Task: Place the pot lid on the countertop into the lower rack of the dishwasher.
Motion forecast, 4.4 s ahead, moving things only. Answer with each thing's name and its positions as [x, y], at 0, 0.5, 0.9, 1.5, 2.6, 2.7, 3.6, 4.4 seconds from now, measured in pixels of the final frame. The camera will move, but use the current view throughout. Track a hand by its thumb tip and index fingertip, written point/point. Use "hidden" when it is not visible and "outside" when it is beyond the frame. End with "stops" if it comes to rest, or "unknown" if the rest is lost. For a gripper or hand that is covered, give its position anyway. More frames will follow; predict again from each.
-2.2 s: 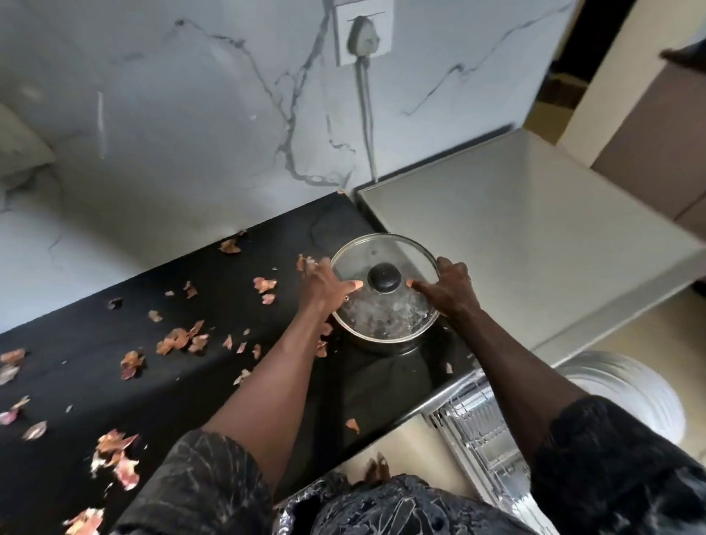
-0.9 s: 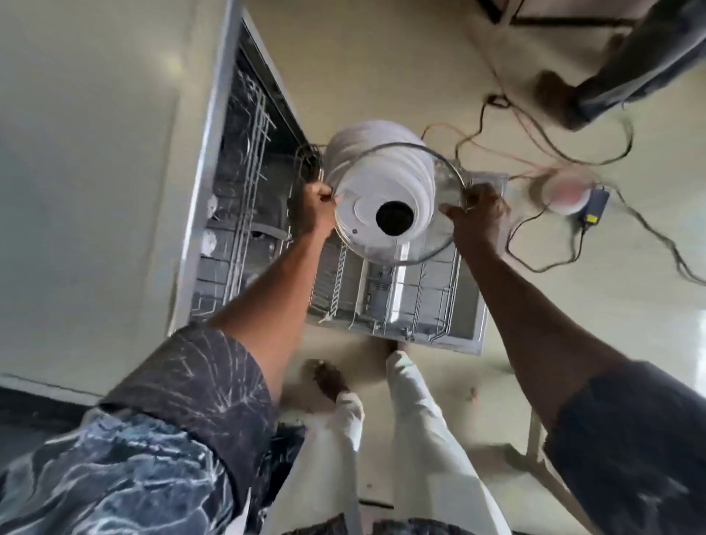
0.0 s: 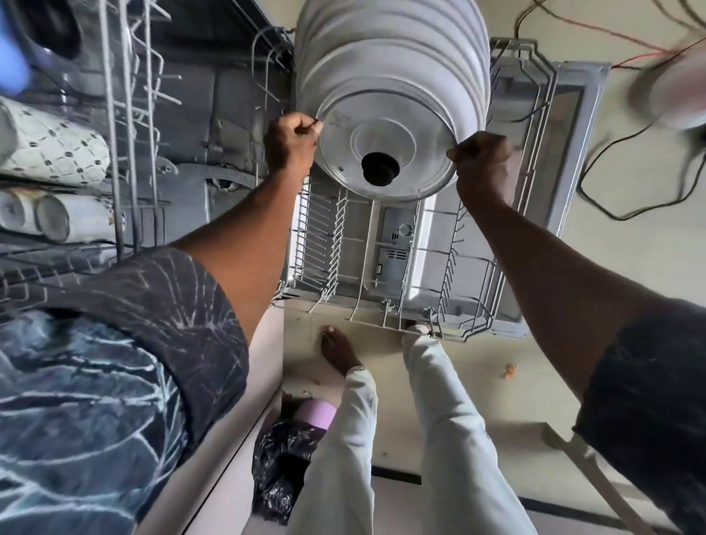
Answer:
glass pot lid with black knob: [384, 147] [386, 160] [394, 169] [401, 182] stops
left hand: [319, 127]/[319, 131] [325, 145]/[324, 150] [333, 153]/[329, 158] [369, 205]/[348, 187] outside outside outside outside
right hand: [449, 152]/[457, 157] [452, 162]/[454, 164] [458, 171]/[460, 170] [422, 217]/[429, 196] outside outside outside outside

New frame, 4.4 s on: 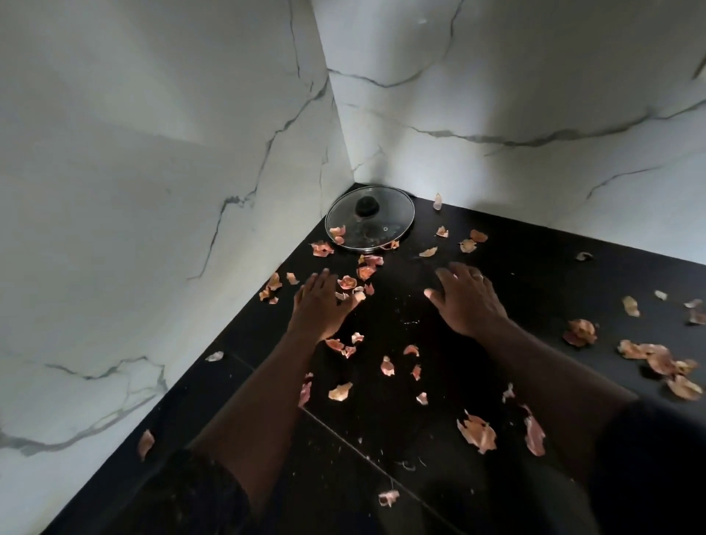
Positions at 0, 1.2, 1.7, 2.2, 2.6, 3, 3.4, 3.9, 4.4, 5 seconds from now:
glass pot lid with black knob: [370, 217] [374, 206] [408, 225] [470, 322] [596, 447] outside outside hidden hidden hidden
left hand: [355, 296]/[334, 273] [351, 215]/[330, 216] [371, 259]/[344, 205] [442, 345]/[420, 294] [573, 452]/[521, 402] outside outside unknown
right hand: [428, 292]/[438, 274] [408, 219]/[421, 191] [446, 234]/[458, 210] [519, 314]/[529, 309] [667, 447]/[670, 428] outside unknown

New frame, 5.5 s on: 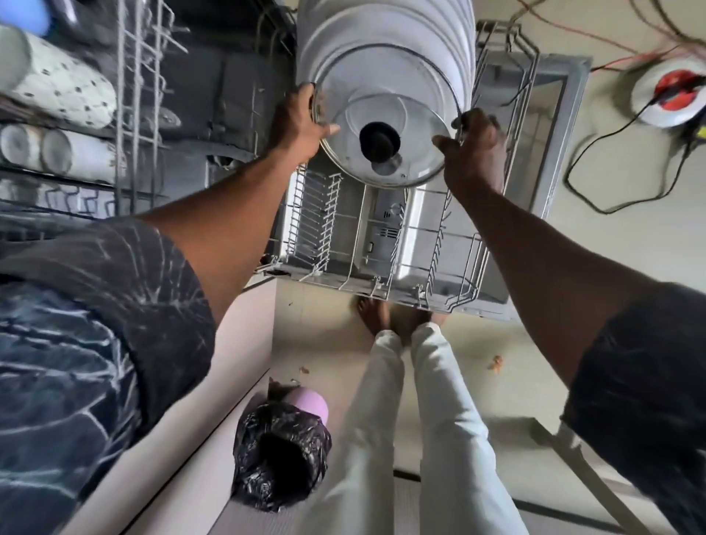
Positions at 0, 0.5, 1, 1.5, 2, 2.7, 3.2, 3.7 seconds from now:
glass pot lid with black knob: [385, 117] [386, 140] [389, 152] [388, 165] [388, 165] [382, 177] stops
left hand: [338, 124]/[317, 99] [342, 148]/[330, 129] [349, 162]/[325, 137] [352, 166]/[328, 144] [357, 167]/[324, 150] [386, 256]/[347, 215] [408, 296]/[342, 223] [426, 270]/[320, 248]
right hand: [438, 137]/[458, 126] [433, 158]/[450, 147] [434, 169]/[448, 161] [436, 175]/[446, 171] [441, 181]/[454, 172] [422, 266]/[435, 225] [494, 301]/[510, 224] [527, 184]/[512, 135]

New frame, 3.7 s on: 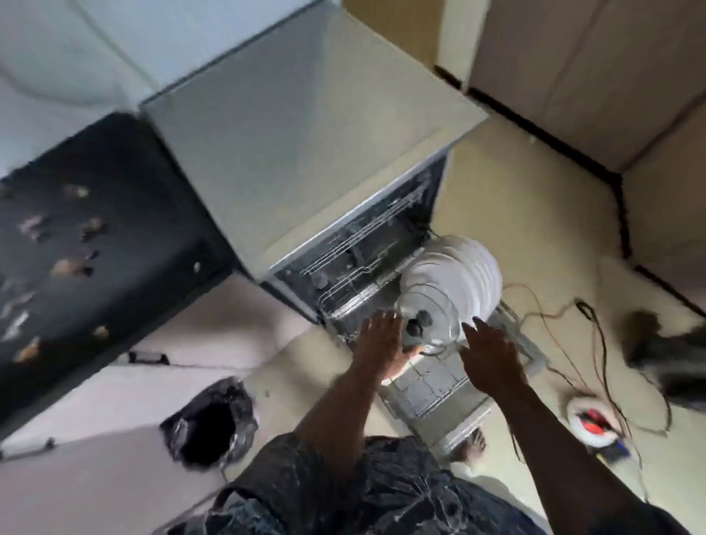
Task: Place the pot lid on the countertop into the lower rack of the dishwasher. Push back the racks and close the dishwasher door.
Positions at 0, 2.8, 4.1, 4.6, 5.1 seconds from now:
wire dishwasher rack with plates: [419, 320] [390, 272] hidden [365, 246] [371, 250]
left hand: [420, 349]/[392, 322] [423, 324]/[420, 327] unknown
right hand: [461, 354]/[468, 340] [434, 314]/[431, 312] unknown

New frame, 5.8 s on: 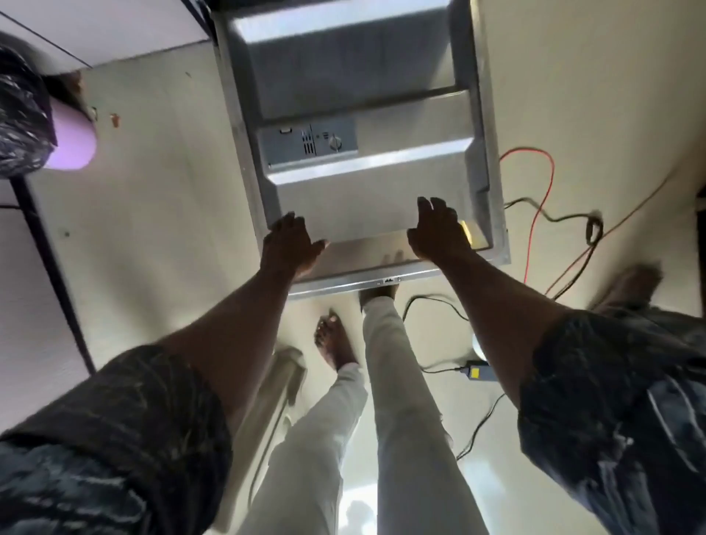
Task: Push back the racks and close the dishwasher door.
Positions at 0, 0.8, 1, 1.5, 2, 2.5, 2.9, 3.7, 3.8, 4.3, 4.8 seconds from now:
stainless steel dishwasher door: [364, 149] [372, 174] [373, 178] [378, 172] [399, 83] hidden hidden hidden hidden hidden hidden
left hand: [324, 239]/[297, 217] [307, 277]/[328, 279] [305, 278]/[324, 274] [299, 279]/[327, 280] [293, 227]/[293, 249] outside/[183, 75] outside unknown
right hand: [418, 231]/[424, 203] [397, 293]/[399, 285] [411, 284]/[408, 277] [442, 256]/[432, 273] [492, 207]/[489, 217] outside outside unknown

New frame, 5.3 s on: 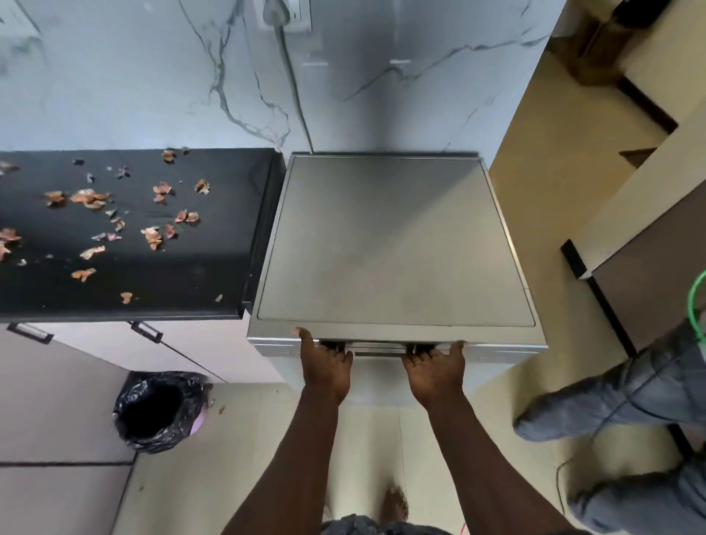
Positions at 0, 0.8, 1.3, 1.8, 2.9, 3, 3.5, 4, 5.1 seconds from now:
left hand: [302, 327]/[337, 333] [320, 318]/[313, 323] [266, 223]/[261, 197] [255, 107]/[239, 80] [264, 56]/[250, 34] [261, 57]/[247, 35] [268, 62]/[255, 38] [280, 95]/[265, 71] [266, 324]/[260, 289]
right hand: [457, 338]/[419, 336] [361, 328]/[365, 340] [302, 231]/[311, 206] [278, 113]/[289, 81] [297, 50]/[294, 17] [297, 51]/[294, 19] [296, 64]/[296, 34] [290, 102]/[306, 74] [285, 329]/[309, 302]

